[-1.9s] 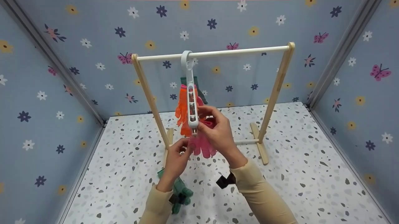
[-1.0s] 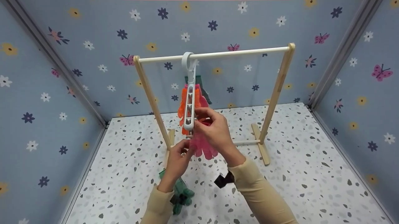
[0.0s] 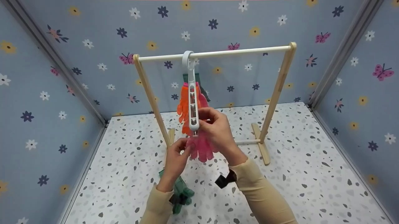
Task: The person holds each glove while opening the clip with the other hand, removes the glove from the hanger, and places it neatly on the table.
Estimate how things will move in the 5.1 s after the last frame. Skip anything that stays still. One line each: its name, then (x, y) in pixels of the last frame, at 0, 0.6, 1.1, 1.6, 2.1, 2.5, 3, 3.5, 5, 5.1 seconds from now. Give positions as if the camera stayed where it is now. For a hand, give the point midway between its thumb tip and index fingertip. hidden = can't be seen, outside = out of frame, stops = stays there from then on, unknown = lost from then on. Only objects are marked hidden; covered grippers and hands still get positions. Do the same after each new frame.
pink glove: (202, 142) (201, 141) (203, 142) (202, 142) (202, 142) (198, 142) (194, 146) (192, 150) (192, 163) (192, 163)
left hand: (189, 140) (188, 139) (188, 141) (189, 141) (188, 141) (186, 142) (184, 143) (184, 144) (185, 152) (185, 153)

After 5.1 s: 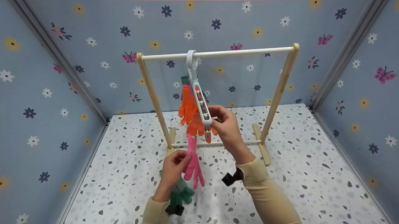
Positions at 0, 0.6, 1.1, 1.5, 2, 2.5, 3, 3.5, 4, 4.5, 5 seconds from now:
pink glove: (193, 162) (193, 165) (193, 167) (193, 169) (194, 172) (195, 174) (196, 175) (198, 176) (198, 177) (198, 179) (197, 180)
left hand: (186, 153) (186, 155) (186, 157) (187, 158) (188, 161) (188, 163) (189, 163) (192, 164) (193, 165) (192, 167) (190, 169)

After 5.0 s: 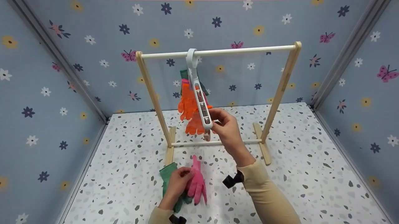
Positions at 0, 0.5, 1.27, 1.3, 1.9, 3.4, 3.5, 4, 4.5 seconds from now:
left hand: (190, 168) (185, 170) (179, 174) (179, 174) (177, 169) (179, 159) (178, 157) (178, 146) (179, 135)
right hand: (201, 114) (201, 114) (203, 115) (203, 115) (203, 114) (207, 114) (207, 113) (210, 109) (208, 106)

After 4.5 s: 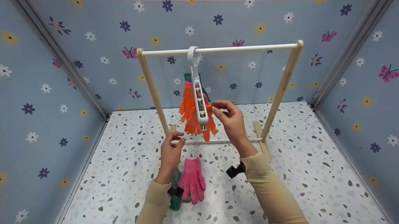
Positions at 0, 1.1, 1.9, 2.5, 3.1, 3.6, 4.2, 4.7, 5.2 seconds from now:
orange glove: (201, 123) (201, 123) (205, 124) (207, 127) (210, 131) (210, 133) stops
left hand: (180, 133) (183, 118) (190, 116) (193, 118) (198, 120) (198, 123) stops
right hand: (208, 104) (202, 99) (199, 99) stops

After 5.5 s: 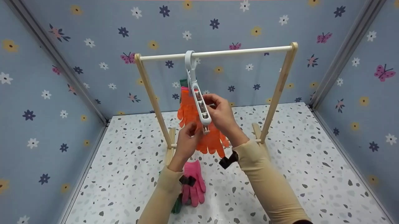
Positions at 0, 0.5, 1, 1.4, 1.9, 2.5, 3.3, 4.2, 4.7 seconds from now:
orange glove: (210, 136) (209, 137) (208, 138) (207, 138) (206, 139) (204, 140) (204, 145) (207, 154) (209, 160)
left hand: (199, 125) (199, 126) (200, 127) (200, 126) (199, 127) (197, 128) (196, 132) (198, 143) (202, 148)

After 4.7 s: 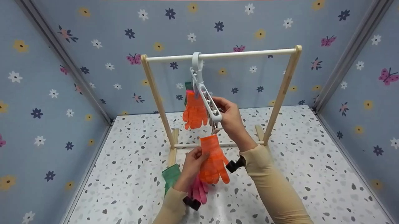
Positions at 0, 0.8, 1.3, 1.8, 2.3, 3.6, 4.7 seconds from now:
orange glove: (213, 161) (217, 170) (219, 175) (217, 179) (218, 179) (220, 183) (220, 183)
left hand: (205, 149) (209, 158) (211, 162) (210, 164) (208, 163) (201, 159) (183, 123)
right hand: (204, 101) (205, 102) (205, 102) (205, 102) (205, 102) (206, 104) (209, 112)

